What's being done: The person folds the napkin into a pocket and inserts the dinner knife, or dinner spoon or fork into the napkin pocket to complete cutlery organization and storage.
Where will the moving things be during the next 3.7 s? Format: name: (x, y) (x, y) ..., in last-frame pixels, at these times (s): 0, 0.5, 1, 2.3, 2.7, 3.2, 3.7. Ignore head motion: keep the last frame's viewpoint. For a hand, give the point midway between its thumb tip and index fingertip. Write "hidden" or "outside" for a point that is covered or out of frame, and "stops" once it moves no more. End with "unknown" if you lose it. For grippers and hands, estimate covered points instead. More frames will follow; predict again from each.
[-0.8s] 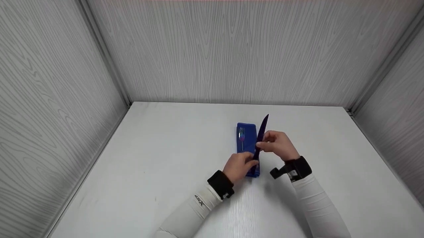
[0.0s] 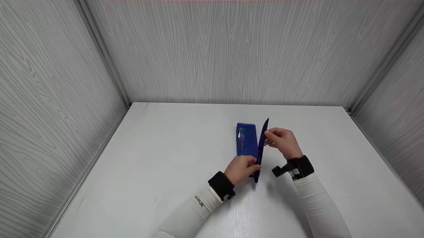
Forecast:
purple dinner knife: (261, 150) (266, 148) (266, 136) (249, 139) (249, 143) (249, 144) hidden
left hand: (257, 164) (245, 168) (242, 170) (241, 166) (242, 165) (246, 165) unknown
right hand: (261, 130) (266, 129) (272, 116) (250, 126) (249, 134) (249, 137) unknown

